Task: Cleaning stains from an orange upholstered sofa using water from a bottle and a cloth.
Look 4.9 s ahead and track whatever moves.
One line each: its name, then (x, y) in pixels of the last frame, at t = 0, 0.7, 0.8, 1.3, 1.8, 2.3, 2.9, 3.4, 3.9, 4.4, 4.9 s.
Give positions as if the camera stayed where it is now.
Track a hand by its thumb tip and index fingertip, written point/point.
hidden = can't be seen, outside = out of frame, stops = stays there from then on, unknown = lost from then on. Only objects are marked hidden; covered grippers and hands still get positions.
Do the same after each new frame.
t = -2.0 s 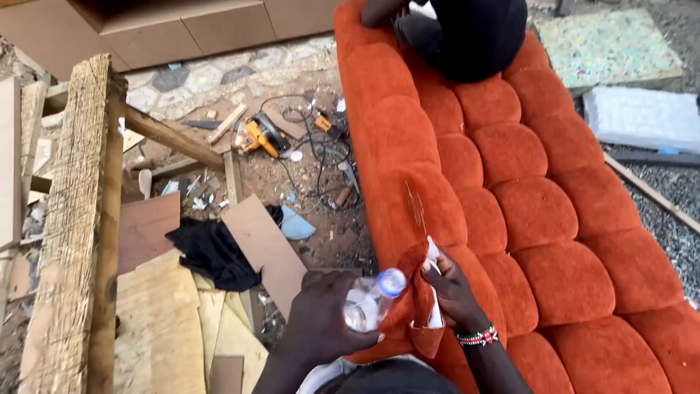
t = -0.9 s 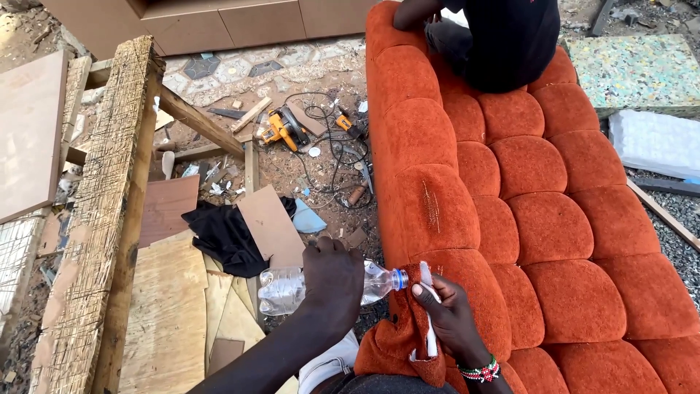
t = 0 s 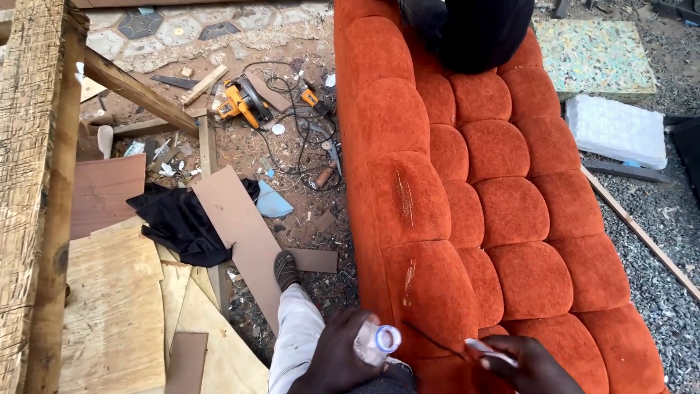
clear plastic bottle with blue neck ring: (374, 343) (333, 335) (330, 333) (332, 321) (333, 317) (330, 317) (323, 316) (323, 328) (325, 325) (327, 321) (330, 312)
orange cloth with white backing: (465, 374) (430, 220) (430, 220) (426, 223) (424, 243) (424, 238) (424, 222) (418, 209) (422, 219) (423, 221) (432, 244)
left hand: (383, 364)/(376, 322) (340, 341)/(331, 317) (340, 348)/(329, 313) (351, 323)/(331, 311) (348, 318)/(333, 308) (340, 314)/(329, 306) (335, 309)/(322, 308) (324, 317)/(323, 308) (328, 312)/(326, 311) (326, 315)/(328, 314) (333, 304)/(329, 306)
right hand: (472, 348)/(480, 363) (408, 183)/(414, 183) (410, 189)/(414, 187) (407, 190)/(407, 183) (408, 211)/(406, 206) (412, 211)/(405, 208) (409, 194)/(405, 191) (404, 179)/(399, 173) (396, 185)/(397, 181) (408, 192)/(404, 188) (411, 225)/(401, 222)

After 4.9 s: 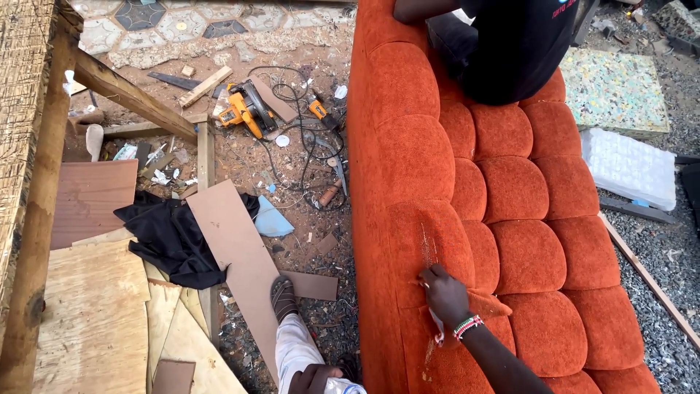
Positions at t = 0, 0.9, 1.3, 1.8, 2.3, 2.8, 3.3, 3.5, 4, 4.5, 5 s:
clear plastic bottle with blue neck ring: (345, 387) outside outside outside outside outside outside outside outside outside outside
orange cloth with white backing: (457, 306) (443, 266) (451, 297) (461, 325) outside outside (418, 391) (401, 384) outside outside outside
left hand: (349, 380)/(343, 377) outside/(330, 389) (355, 388)/(334, 390) outside/(339, 380) outside/(359, 371) outside outside/(395, 391) outside outside outside/(345, 390) outside/(340, 373)
right hand: (434, 282)/(422, 276) (424, 226)/(420, 222) (421, 263)/(420, 260) (427, 297)/(427, 295) (436, 354)/(440, 369) (446, 372)/outside (433, 370)/(419, 362) (413, 389)/(395, 370) (443, 384)/(423, 365) outside/(422, 380) outside/(414, 375)

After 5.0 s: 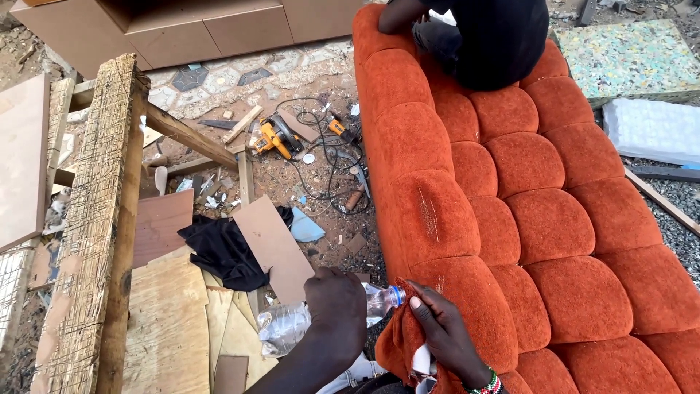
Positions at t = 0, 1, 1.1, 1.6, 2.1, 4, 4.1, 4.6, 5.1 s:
clear plastic bottle with blue neck ring: (328, 316) (395, 317) (391, 321) (369, 339) (361, 349) (380, 334) (373, 338) (372, 352) (371, 347)
orange cloth with white backing: (407, 341) (428, 351) (454, 362) (470, 368) (476, 353) (481, 331) (485, 352) (481, 377) (480, 376)
left hand: (352, 326)/(342, 288) (390, 343)/(376, 302) (390, 347)/(375, 308) (379, 363)/(363, 323) (372, 372)/(355, 331) (371, 338)/(372, 329) (375, 345)/(369, 316) (379, 374)/(368, 335) (380, 372)/(369, 330)
right hand: (411, 299)/(399, 280) (442, 309)/(428, 297) (485, 329)/(463, 327) (450, 306)/(455, 299) (437, 294)/(440, 291) (442, 305)/(443, 298) (446, 339)/(445, 333) (441, 338)/(441, 332) (446, 327)/(444, 319)

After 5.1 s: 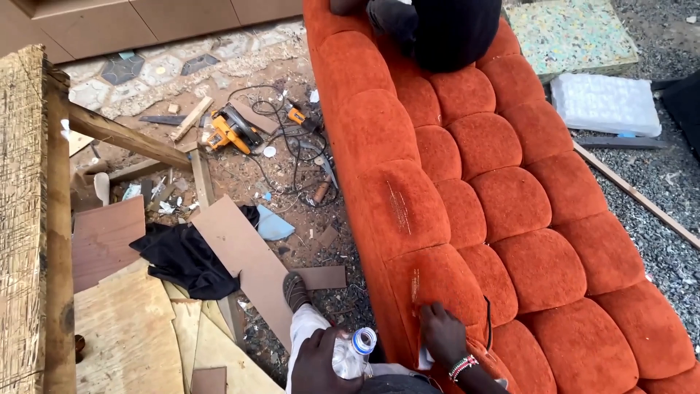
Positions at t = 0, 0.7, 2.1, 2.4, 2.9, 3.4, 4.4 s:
clear plastic bottle with blue neck ring: (351, 353) (356, 359) (341, 351) (345, 341) (342, 341) (345, 342) (341, 338)
orange cloth with white backing: (459, 361) (439, 318) (416, 245) (423, 268) (427, 263) (420, 253) (416, 231)
left hand: (362, 377)/(347, 335) (365, 384)/(350, 340) (344, 342)/(334, 338) (344, 335)/(340, 330) (344, 336)/(337, 328) (341, 334)/(340, 327) (340, 329)/(335, 325)
right hand: (423, 317)/(421, 309) (418, 275)/(416, 272) (405, 201)/(405, 197) (407, 235)/(407, 228) (410, 227)/(409, 224) (402, 213)/(403, 213) (402, 189)/(399, 189)

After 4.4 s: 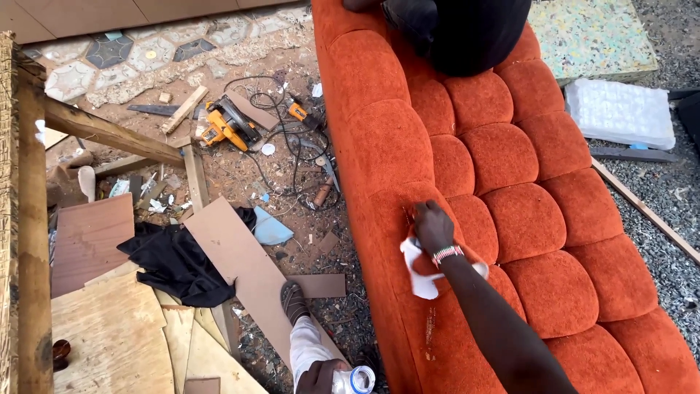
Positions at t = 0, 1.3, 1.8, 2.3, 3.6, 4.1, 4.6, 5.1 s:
clear plastic bottle with blue neck ring: (351, 382) (347, 370) (330, 356) (311, 341) (362, 230) (370, 225) (371, 224) (365, 226)
orange cloth with white backing: (433, 260) (432, 266) (434, 270) (437, 292) (423, 285) (419, 287) (416, 295) (356, 270)
left hand: (350, 372)/(345, 367) (343, 354)/(339, 359) unknown
right hand: (420, 214)/(416, 213) (409, 227)/(410, 223) (412, 232)/(412, 226) (416, 254)/(417, 247) (415, 247)/(418, 243) (415, 256)/(415, 250) (419, 270)/(419, 265) (380, 260)/(387, 251)

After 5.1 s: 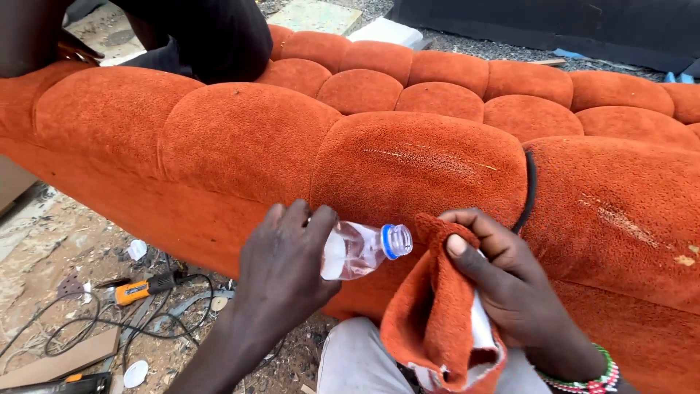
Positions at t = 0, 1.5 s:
clear plastic bottle with blue neck ring: (359, 250) (369, 226)
orange cloth with white backing: (443, 312) (467, 312)
left hand: (328, 278)/(323, 233) (344, 271)/(334, 215)
right hand: (449, 244)/(434, 227) (466, 231)/(438, 216)

